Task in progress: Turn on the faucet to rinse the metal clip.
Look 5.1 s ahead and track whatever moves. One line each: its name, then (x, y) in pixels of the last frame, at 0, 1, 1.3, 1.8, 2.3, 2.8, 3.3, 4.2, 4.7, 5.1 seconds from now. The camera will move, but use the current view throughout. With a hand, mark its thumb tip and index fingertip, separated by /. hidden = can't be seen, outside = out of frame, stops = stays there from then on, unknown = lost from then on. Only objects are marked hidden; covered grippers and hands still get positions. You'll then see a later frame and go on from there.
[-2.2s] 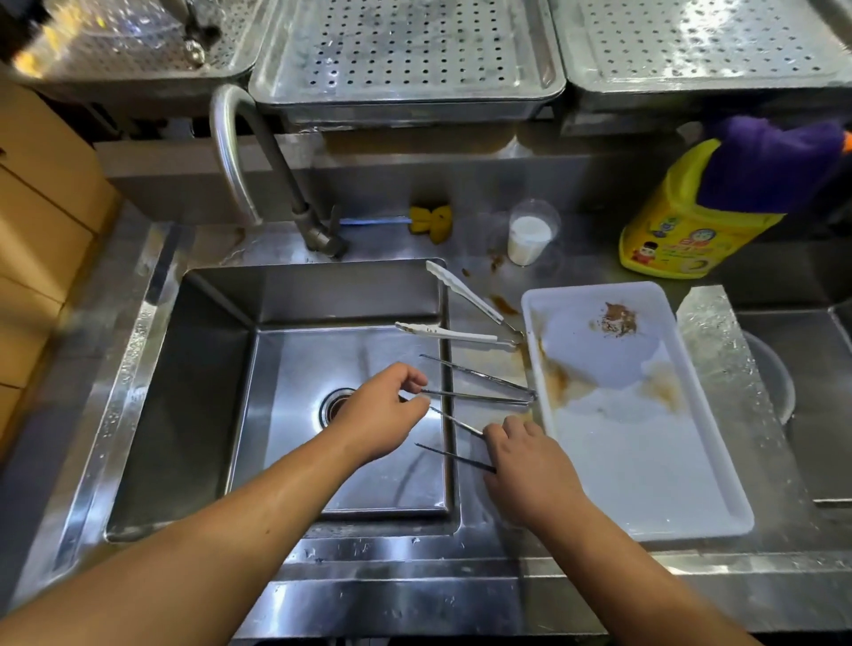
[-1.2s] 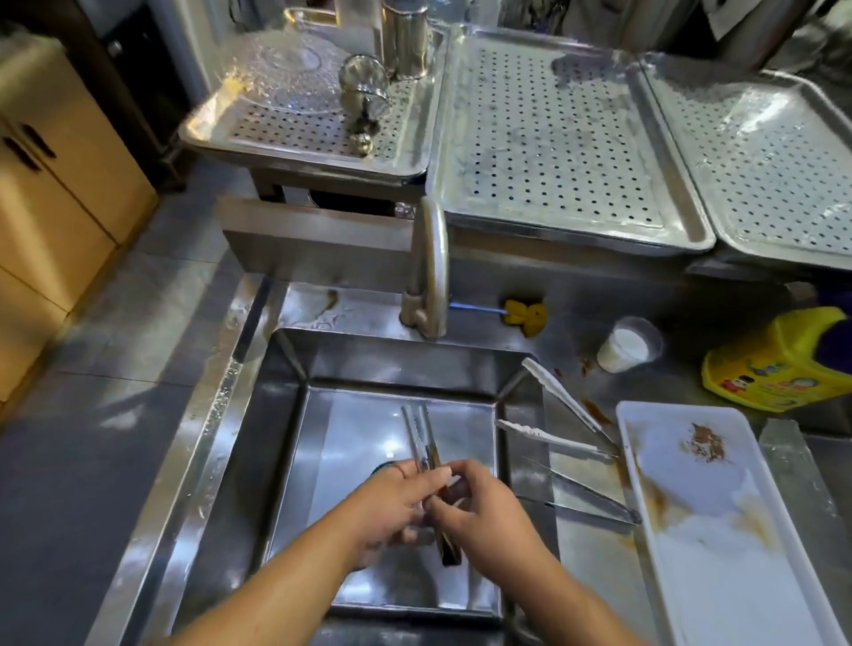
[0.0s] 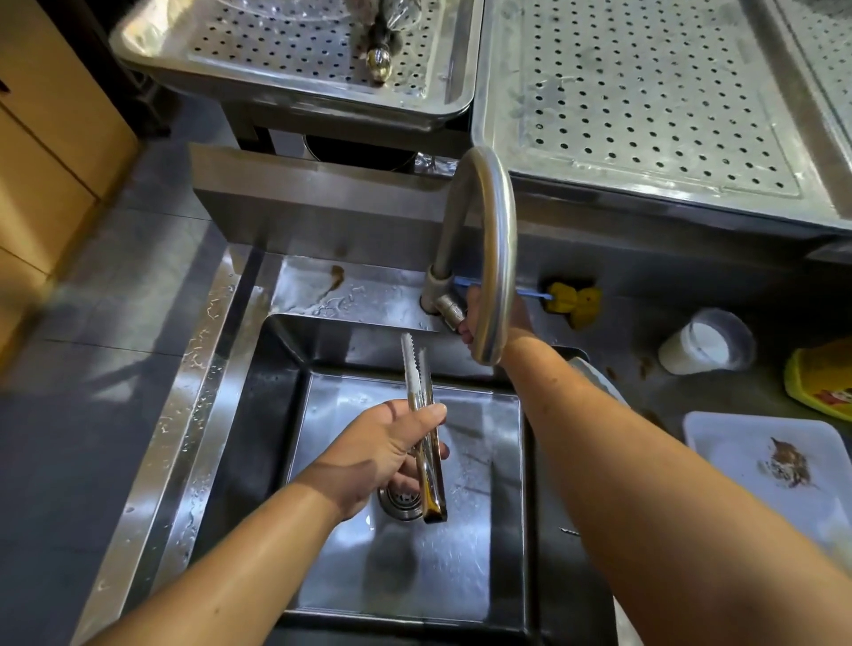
metal tongs: (425, 429) (411, 450) (419, 463) (423, 469) (418, 468) (408, 466) (414, 465) (445, 438) (422, 491) (470, 478)
left hand: (441, 408)/(436, 423) (428, 421)/(429, 445) (440, 435)/(436, 462) (444, 438)/(445, 467) (440, 436)/(442, 465) (414, 424)/(435, 463) (412, 435)/(429, 471) (446, 427)/(445, 458) (413, 481)/(420, 482) (458, 435)/(460, 437)
right hand: (470, 286)/(468, 302) (429, 421)/(415, 421) (423, 431)/(417, 440) (436, 422)/(430, 435) (427, 424)/(415, 431) (420, 411)/(415, 427) (439, 405)/(424, 418) (454, 404)/(442, 422) (427, 442)/(421, 452) (469, 432)/(454, 446)

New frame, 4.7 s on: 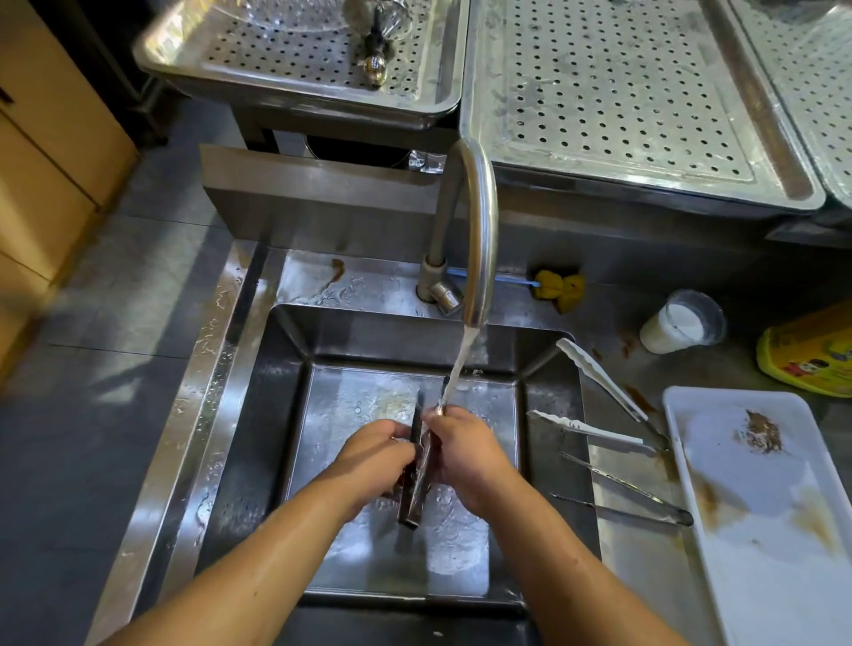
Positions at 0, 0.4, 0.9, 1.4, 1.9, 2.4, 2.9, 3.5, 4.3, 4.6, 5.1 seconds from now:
metal tongs: (422, 459) (468, 444) (469, 428) (465, 438) (474, 417) (460, 421) (456, 425) (457, 421) (454, 420) (454, 413) (433, 401)
left hand: (414, 450)/(420, 452) (454, 408)/(456, 411) (468, 398)/(465, 408) (455, 388)/(451, 406) (453, 397)/(462, 423) (445, 374)/(455, 395) (454, 389)/(457, 401) (456, 389)/(442, 400) (438, 394)/(440, 407) (440, 400)/(450, 416) (443, 381)/(452, 390)
right hand: (426, 415)/(420, 423) (463, 403)/(451, 417) (465, 423)/(447, 440) (460, 422)/(444, 449) (455, 443)/(475, 412) (458, 430)/(452, 433) (456, 429)/(446, 453) (451, 434)/(459, 423) (444, 440)/(456, 425) (445, 434)/(458, 406) (430, 424)/(424, 391)

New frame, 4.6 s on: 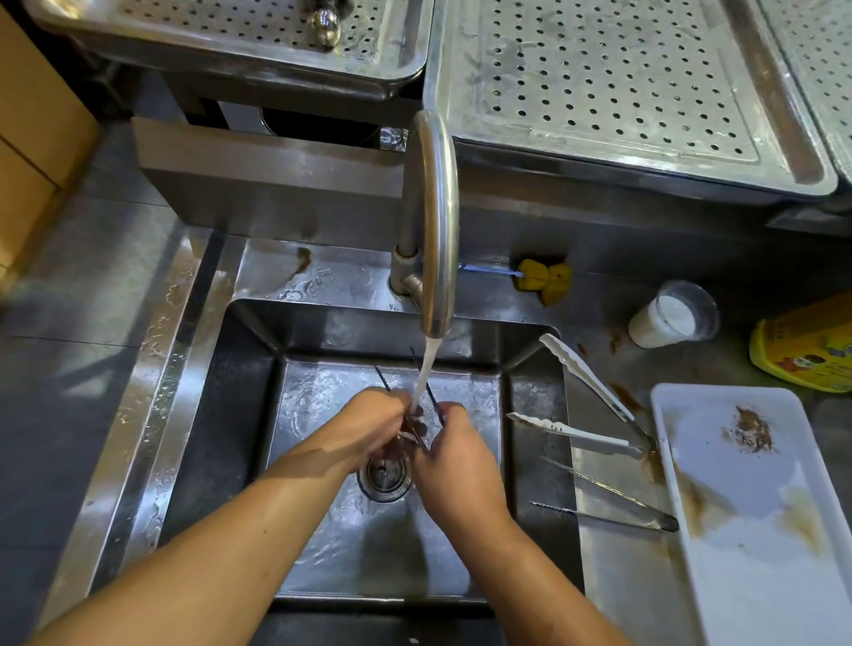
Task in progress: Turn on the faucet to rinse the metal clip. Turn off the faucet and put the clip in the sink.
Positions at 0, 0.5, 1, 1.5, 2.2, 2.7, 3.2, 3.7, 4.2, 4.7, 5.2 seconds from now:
metal tongs: (423, 424) (400, 413) (424, 428) (431, 427) (391, 455) (333, 493) (332, 492) (327, 505) (324, 519) stops
metal faucet handle: (415, 286) (415, 286) (415, 286) (415, 286) (421, 292) (433, 285) stops
left hand: (413, 404)/(424, 421) (414, 384)/(426, 394) (437, 403)/(434, 420) (409, 401)/(416, 414) (397, 421)/(391, 433) (353, 465)/(315, 442) (331, 464)/(316, 460) (329, 466)/(312, 466) (390, 348)/(378, 325) (391, 350)/(388, 290) (389, 356)/(389, 294)
right hand: (416, 443)/(431, 411) (399, 433)/(394, 396) (429, 435)/(420, 452) (417, 448)/(433, 415) (428, 308)/(432, 301) (467, 354)/(473, 306) (458, 361)/(460, 318) (453, 368)/(455, 328) (473, 355)/(462, 309) (477, 351)/(475, 307) (606, 543)/(606, 491)

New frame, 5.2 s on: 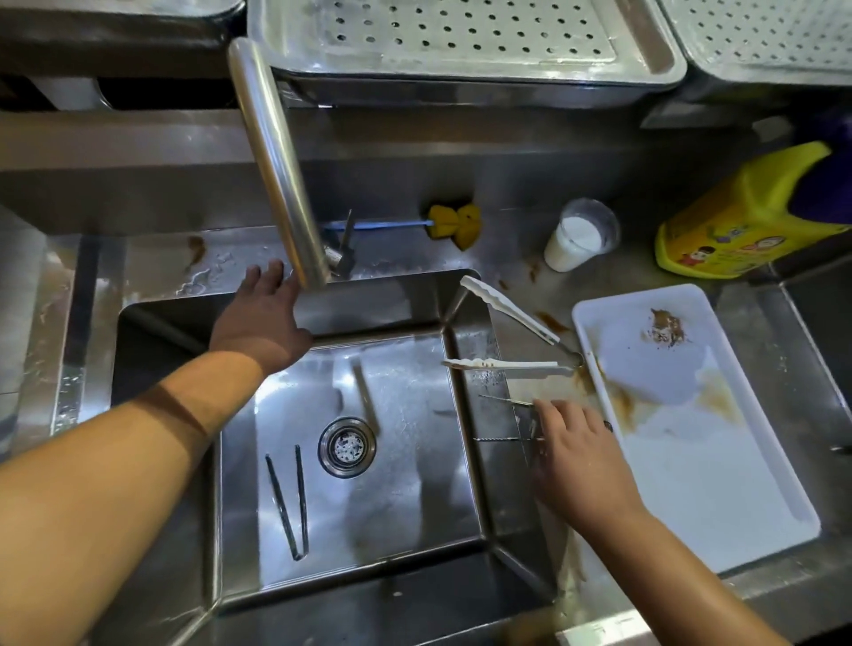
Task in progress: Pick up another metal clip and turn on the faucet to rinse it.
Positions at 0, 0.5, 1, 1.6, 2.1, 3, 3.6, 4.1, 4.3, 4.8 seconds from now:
metal tongs: (535, 422) (387, 381) (299, 357) (292, 374) (298, 402) (299, 434) (362, 433) (362, 408) (367, 403) (361, 421)
metal faucet handle: (342, 253) (342, 253) (342, 253) (330, 259) (351, 227) stops
left hand: (309, 331)/(296, 267) (306, 315)/(336, 351) (312, 348)/(325, 352) (320, 370)/(315, 374) (319, 403)/(325, 410) (320, 407)/(317, 400) (336, 360)/(341, 384) (343, 374)/(350, 386) (349, 375)/(355, 388) (343, 359)/(355, 375)
right hand: (548, 458)/(542, 412) (368, 393)/(389, 384) (325, 305)/(332, 294) (347, 246)/(354, 251) (302, 380)/(309, 377) (325, 400)/(305, 408) (360, 402)/(341, 412) (345, 405)/(346, 424) (347, 395)/(349, 421) (348, 399)/(340, 411)

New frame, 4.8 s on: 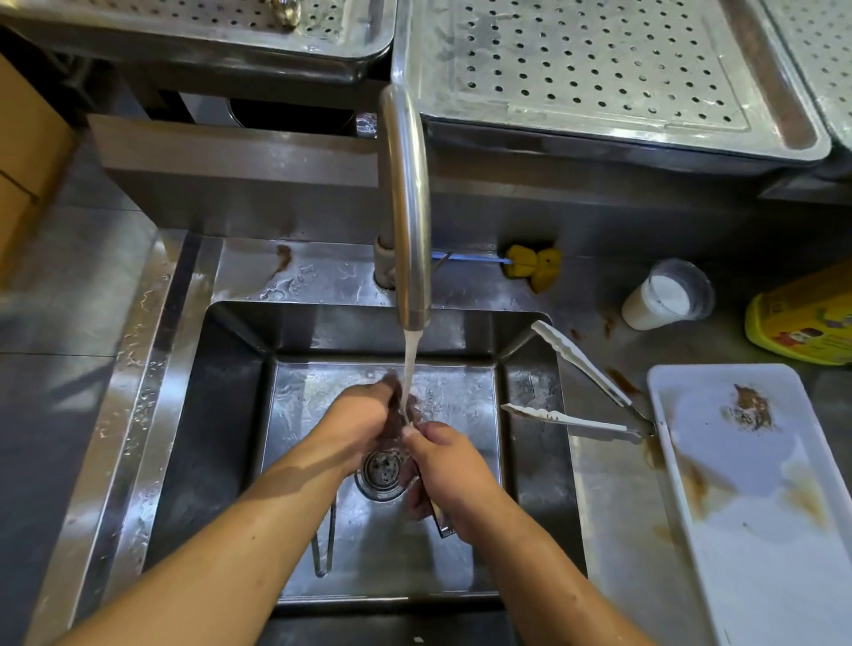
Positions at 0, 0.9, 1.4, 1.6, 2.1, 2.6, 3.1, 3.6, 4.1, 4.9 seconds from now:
metal tongs: (421, 456) (408, 435) (409, 445) (421, 433) (417, 435) (409, 447) (421, 439) (410, 439) (400, 434) (424, 443)
left hand: (407, 386)/(416, 405) (424, 385)/(424, 417) (402, 380)/(416, 417) (404, 400)/(401, 416) (414, 377)/(424, 417) (418, 393)/(418, 424) (408, 423)/(411, 438) (436, 411)/(422, 433) (386, 381)/(406, 421) (416, 394)/(422, 424)
right hand: (408, 429)/(397, 440) (405, 445)/(406, 411) (397, 432)/(408, 438) (397, 442)/(425, 428) (404, 448)/(408, 433) (405, 431)/(392, 448) (405, 451)/(428, 425) (402, 444)/(408, 436) (400, 433)/(398, 432) (423, 458)/(425, 446)

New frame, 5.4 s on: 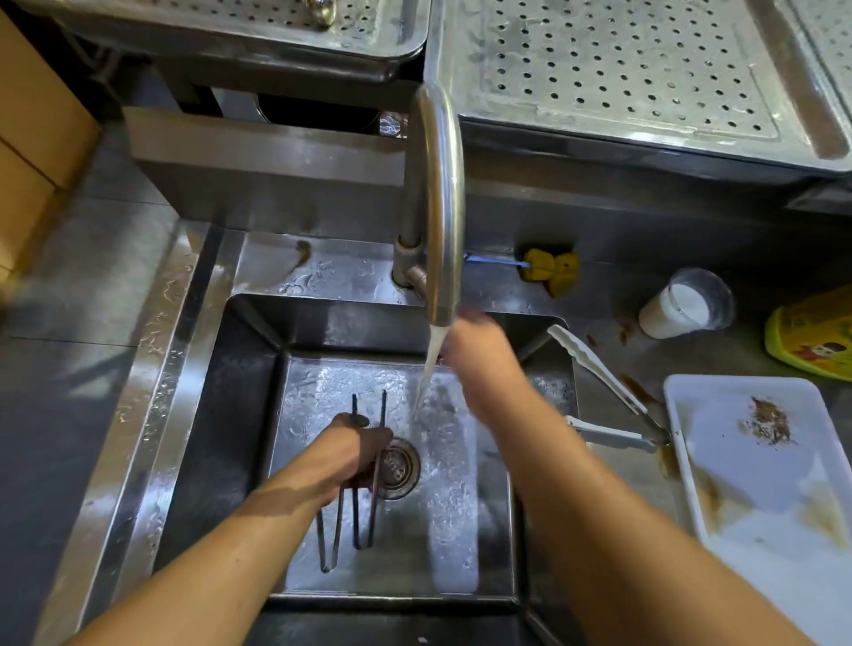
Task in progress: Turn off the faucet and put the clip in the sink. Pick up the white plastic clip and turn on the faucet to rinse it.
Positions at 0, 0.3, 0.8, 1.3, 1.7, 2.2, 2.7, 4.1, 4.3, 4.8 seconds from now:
metal tongs: (367, 469) (344, 494) (330, 504) (327, 510) (336, 511) stops
white plastic tongs: (602, 402) (602, 402) (602, 402) (602, 402) (602, 402) (602, 402) (602, 402) (401, 404) (376, 391) (375, 406)
left hand: (390, 437)/(378, 436) (367, 465)/(336, 454) (317, 484)/(295, 472) (304, 492)/(294, 487) (308, 484)/(291, 482) (393, 360)/(378, 333) (407, 342)/(391, 270) (427, 388)/(429, 400) (411, 379)/(413, 387) (409, 396)/(411, 413)
right hand: (437, 329)/(434, 328) (441, 274)/(428, 288) (465, 358)/(468, 284) (464, 356)/(470, 283) (464, 356)/(469, 282) (464, 349)/(470, 283) (467, 341)/(473, 293) (397, 426)/(406, 412) (410, 385)/(413, 379) (450, 257)/(439, 270)

